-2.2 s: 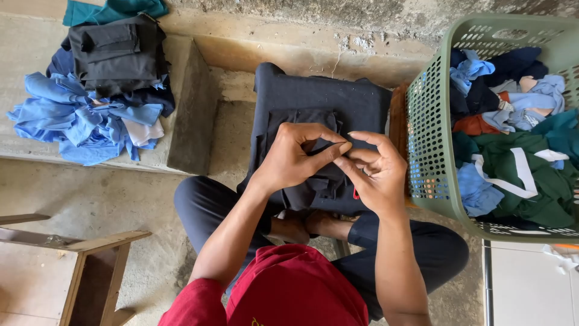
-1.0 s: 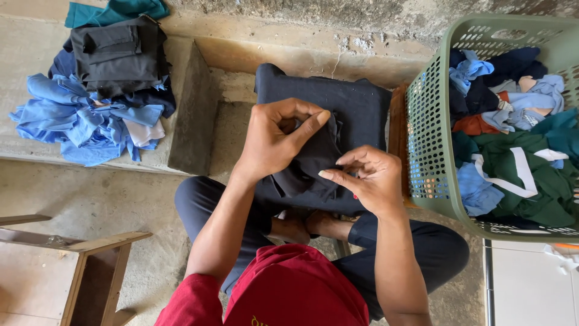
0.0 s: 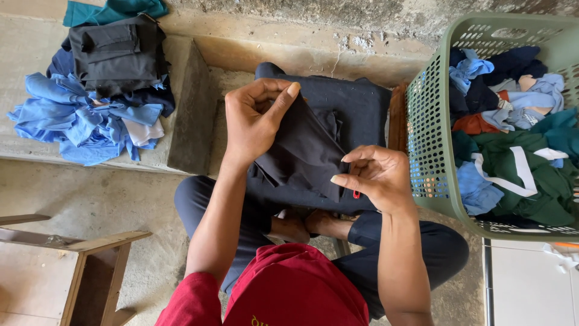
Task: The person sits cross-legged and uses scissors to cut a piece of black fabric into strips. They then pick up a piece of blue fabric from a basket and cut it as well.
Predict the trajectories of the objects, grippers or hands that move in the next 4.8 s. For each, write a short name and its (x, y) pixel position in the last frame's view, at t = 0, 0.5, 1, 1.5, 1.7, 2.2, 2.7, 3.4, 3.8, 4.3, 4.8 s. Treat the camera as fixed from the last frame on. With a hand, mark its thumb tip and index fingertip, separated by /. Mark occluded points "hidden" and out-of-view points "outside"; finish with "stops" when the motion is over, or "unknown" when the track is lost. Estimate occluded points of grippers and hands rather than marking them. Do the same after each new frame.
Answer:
black fabric piece: (303, 147) (295, 149) (291, 147) (326, 163) (330, 179) (325, 168) (327, 165) (321, 149) (318, 146) (315, 159) (318, 162)
left hand: (293, 87)/(293, 87) (280, 85)/(280, 85) (275, 80)/(276, 84) (342, 178)/(350, 135) (339, 167)/(344, 155) (346, 147)/(334, 136) (342, 137)/(332, 128) (328, 113)/(312, 106) (310, 103)/(303, 99) (319, 116)/(319, 106) (326, 138)/(322, 110)
right hand: (339, 182)/(347, 162) (355, 168)/(359, 162) (353, 169)/(358, 162) (355, 154)/(357, 148) (356, 155)/(358, 149) (335, 156)/(340, 146) (351, 148)/(350, 148) (326, 173)/(334, 172) (342, 161)/(350, 157) (324, 164)/(328, 158) (342, 156)/(345, 155)

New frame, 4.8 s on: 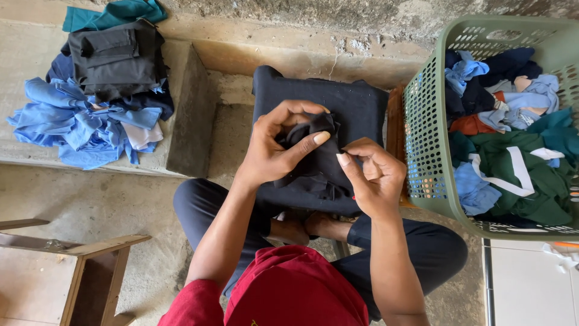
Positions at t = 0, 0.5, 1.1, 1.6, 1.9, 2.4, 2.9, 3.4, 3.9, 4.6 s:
black fabric piece: (317, 161) (318, 165) (321, 170) (320, 170) (314, 167) (309, 166) (314, 168) (315, 172) (318, 173) (316, 149)
black and silver thread snips: hidden hidden hidden hidden (368, 167) (365, 162) (371, 141) (367, 165) (369, 180) (364, 170)
left hand: (325, 138)/(320, 110) (327, 136)/(331, 128) (331, 139)/(329, 136) (332, 156)/(328, 139) (327, 146)/(327, 127) (323, 148)/(322, 124) (330, 152)/(331, 127) (334, 154)/(338, 137) (334, 155)/(335, 144) (320, 119)/(320, 110)
right hand: (340, 156)/(343, 155) (336, 158)/(338, 159) (341, 161)/(344, 162) (341, 160)/(345, 159) (374, 129)/(367, 135) (361, 166)/(371, 165) (368, 141)/(372, 142) (335, 164)/(345, 148) (390, 175)/(353, 159) (334, 168)/(348, 166)

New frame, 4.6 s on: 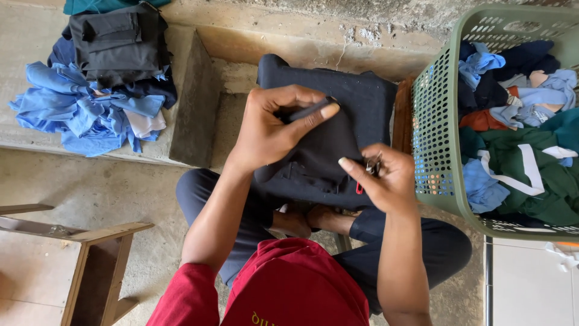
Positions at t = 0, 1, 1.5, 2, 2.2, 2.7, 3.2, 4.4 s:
black fabric piece: (324, 145) (340, 145) (342, 157) (339, 159) (342, 161) (351, 175) (338, 171) (339, 175)
black and silver thread snips: (372, 168) (425, 182) (427, 192) (414, 192) (417, 190) (420, 199) (401, 187) (392, 192)
left hand: (330, 114)/(330, 104) (292, 115)/(294, 105) (291, 123)/(290, 109) (301, 111)/(306, 108) (309, 121)/(322, 116) (340, 155)/(344, 141) (356, 179)/(359, 167) (364, 191)/(367, 178)
right hand: (342, 164)/(356, 163) (389, 162)/(396, 164) (386, 175)/(398, 167) (376, 177)/(383, 167) (380, 171)/(389, 167) (383, 184)/(395, 177) (400, 199)/(400, 178) (391, 202)/(382, 196)

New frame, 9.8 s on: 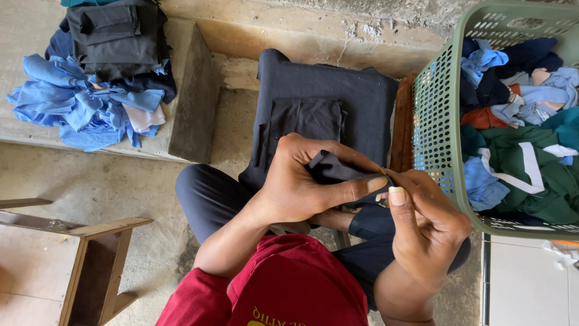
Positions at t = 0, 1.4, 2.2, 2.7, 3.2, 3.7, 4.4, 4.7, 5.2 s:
black fabric piece: (344, 172) (344, 173) (345, 173) (350, 190) (353, 186) (337, 172) (293, 154) (303, 145) (305, 141)
black and silver thread snips: (391, 183) (392, 186) (399, 185) (403, 194) (413, 205) (384, 187) (341, 167) (348, 130) (348, 141)
left hand: (371, 187)/(372, 174) (371, 191)/(374, 177) (370, 191)/(374, 179) (353, 171)/(365, 162) (352, 169)/(359, 159) (343, 153)/(350, 144) (283, 127)/(275, 142) (278, 105)/(272, 121) (279, 126)/(264, 118)
right hand: (387, 191)/(389, 177) (386, 195)/(390, 176) (395, 193)/(393, 177) (368, 197)/(378, 186) (371, 193)/(381, 185) (349, 187)/(363, 195) (327, 179)/(335, 178) (335, 135)/(340, 133) (334, 143)/(345, 142)

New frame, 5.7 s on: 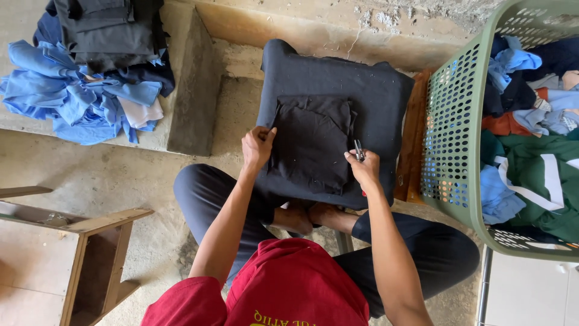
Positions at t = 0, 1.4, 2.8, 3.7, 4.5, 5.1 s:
black and silver thread snips: (358, 151) (390, 155) stops
left hand: (276, 130)/(270, 134) (282, 150)/(268, 143) (313, 151)/(312, 135) (319, 159)/(313, 129) (289, 116)/(278, 106) (287, 110)/(281, 101)
right hand: (347, 155)/(351, 153) (339, 155)/(345, 159) (331, 167)/(341, 166) (348, 156)/(354, 156) (350, 143)/(351, 142) (355, 136)/(355, 135)

